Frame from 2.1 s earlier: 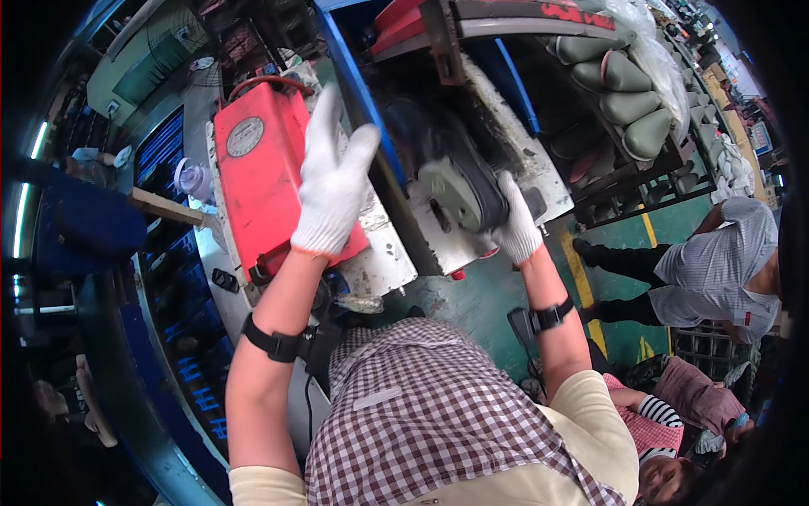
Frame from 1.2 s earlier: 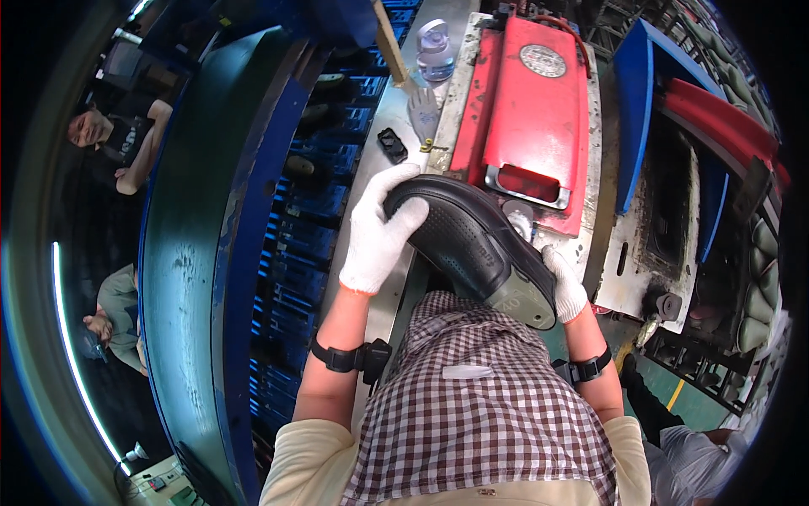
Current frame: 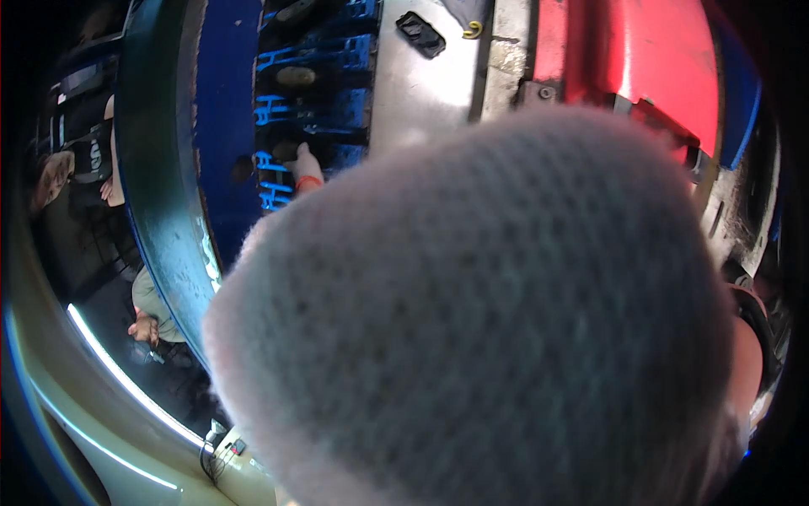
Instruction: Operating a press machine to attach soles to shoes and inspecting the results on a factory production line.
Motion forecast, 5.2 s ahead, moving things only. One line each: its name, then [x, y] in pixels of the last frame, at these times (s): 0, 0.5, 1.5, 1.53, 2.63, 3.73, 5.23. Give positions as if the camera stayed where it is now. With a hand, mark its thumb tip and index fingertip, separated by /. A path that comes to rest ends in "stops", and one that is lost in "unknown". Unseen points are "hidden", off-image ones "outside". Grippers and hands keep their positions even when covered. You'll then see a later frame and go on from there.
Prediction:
black shoe on a green last: [288, 154] [310, 146] [310, 146] [310, 146] hidden hidden hidden
black shoe on a green last: hidden [311, 288] [306, 293] [307, 292] [772, 204] hidden hidden
red press lid with black handle: [638, 63] [638, 63] [638, 63] [638, 63] [638, 63] [638, 63] outside
left hand: [310, 136]/[290, 156] [330, 217]/[311, 227] [302, 288]/[310, 285] [304, 289]/[312, 285] unknown
right hand: [509, 248]/[516, 213] [566, 281]/[576, 236] [633, 273]/[628, 251] [631, 274]/[625, 252] unknown

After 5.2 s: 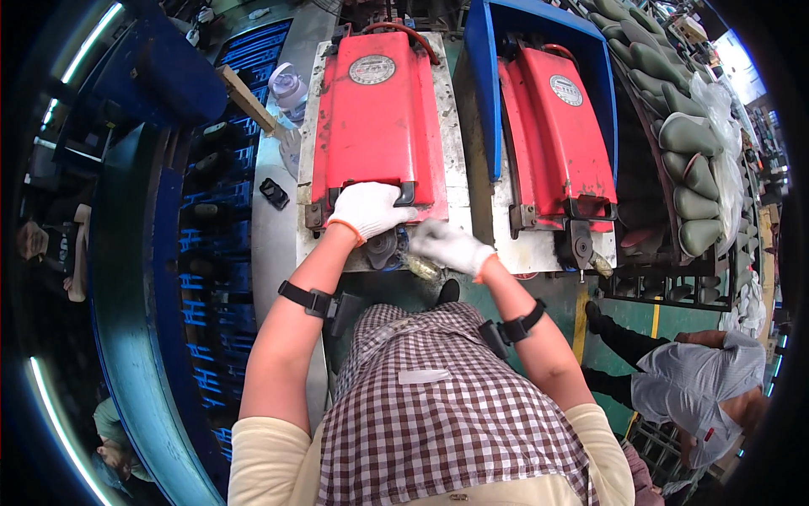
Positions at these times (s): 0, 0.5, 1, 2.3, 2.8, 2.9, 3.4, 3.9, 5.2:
red press lid with black handle: [375, 120] [381, 125] [380, 124] [386, 125] [381, 125] [382, 124] [379, 133] [382, 136] [378, 127]
left hand: [417, 216]/[387, 211] [422, 214]/[396, 209] stops
right hand: [413, 246]/[417, 244] [399, 264]/[409, 251] [396, 264]/[410, 249] [404, 262]/[420, 253] [404, 263]/[417, 253] [404, 263]/[417, 253] [400, 262]/[417, 249] [400, 263]/[415, 252] [389, 259]/[397, 274]

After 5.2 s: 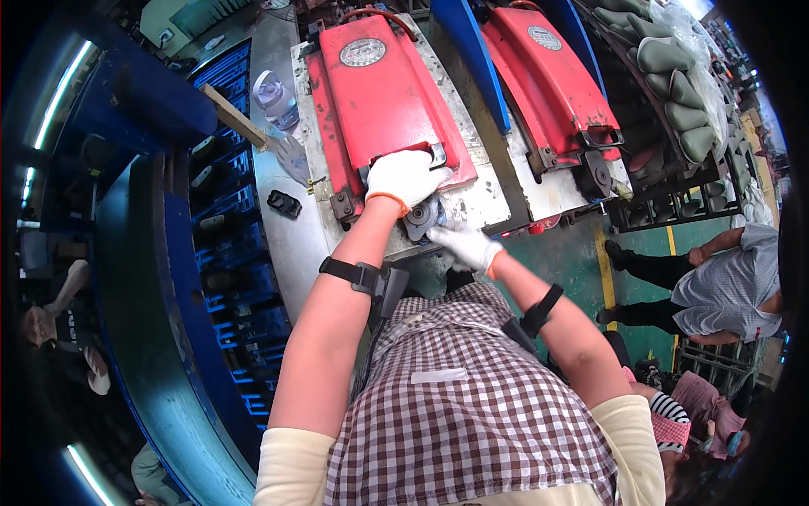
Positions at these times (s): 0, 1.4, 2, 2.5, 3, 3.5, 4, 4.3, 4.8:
black shoe on a green last: hidden [371, 90] [424, 136] [438, 249] [409, 247] [287, 257] [247, 308] [232, 299] [232, 302]
red press lid with black handle: [383, 104] outside [360, 17] stops
left hand: [450, 175]/[427, 176] [354, 35]/outside [312, 162]/[288, 130] [402, 239]/[369, 179] [344, 216]/[334, 192] [279, 282]/[306, 248] [244, 308]/[232, 319] [244, 306]/[226, 323] [269, 421]/[276, 413]
right hand: [428, 228]/[437, 243] [359, 138]/[381, 103] [433, 139]/[417, 120] [513, 253]/[472, 237] [491, 236]/[451, 233] [338, 271]/[323, 244] [417, 204]/[412, 194] stops

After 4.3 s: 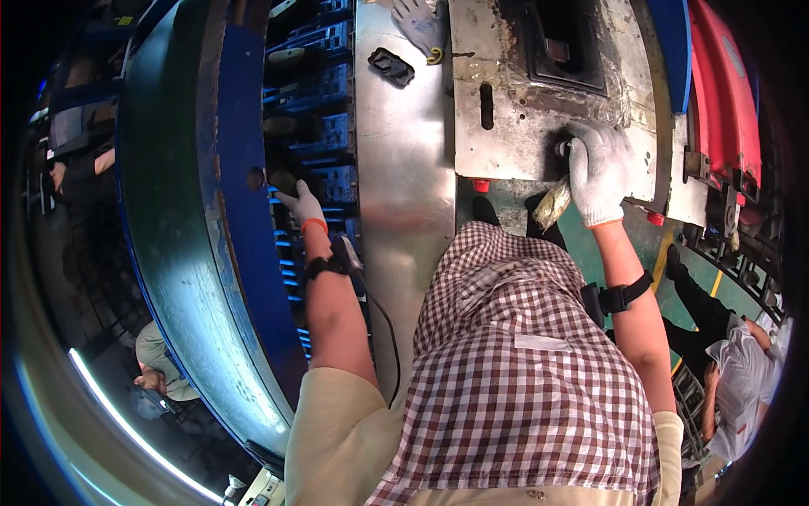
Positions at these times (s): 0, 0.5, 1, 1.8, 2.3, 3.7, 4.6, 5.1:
black shoe on a green last: hidden [312, 307] [312, 304] outside outside hidden hidden hidden
left hand: [301, 178]/[274, 195] [297, 305]/[307, 297] [309, 314]/[317, 300] [470, 39]/outside unknown
right hand: [578, 139]/[576, 125] [581, 136]/[577, 126] [579, 136]/[579, 128] [542, 9]/outside [530, 29]/outside [629, 191]/[615, 187] [698, 259]/[700, 252] [694, 118]/[720, 104]

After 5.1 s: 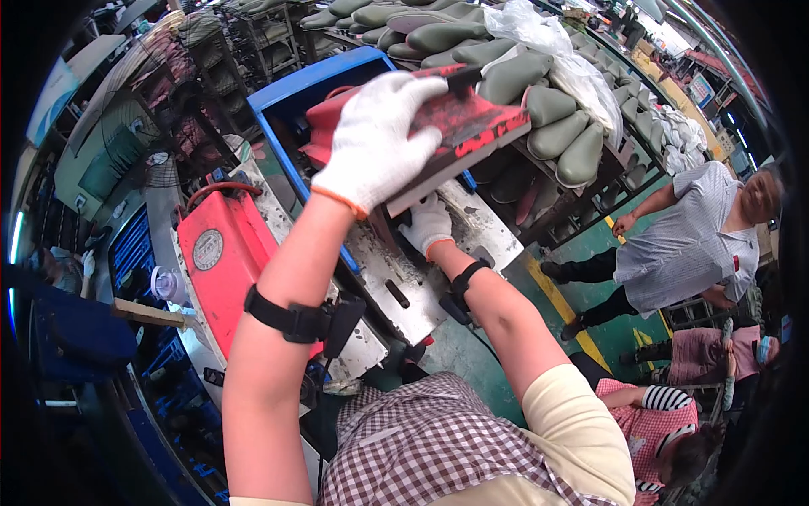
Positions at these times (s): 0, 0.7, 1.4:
black shoe on a green last: [402, 218] [423, 343] [405, 371]
red press lid with black handle: [423, 126] [397, 89] [397, 89]
left hand: [429, 130]/[440, 85] [399, 338]/[373, 253] [361, 355]/[355, 320]
right hand: [402, 229]/[412, 189] [491, 375]/[454, 338] [477, 377]/[436, 360]

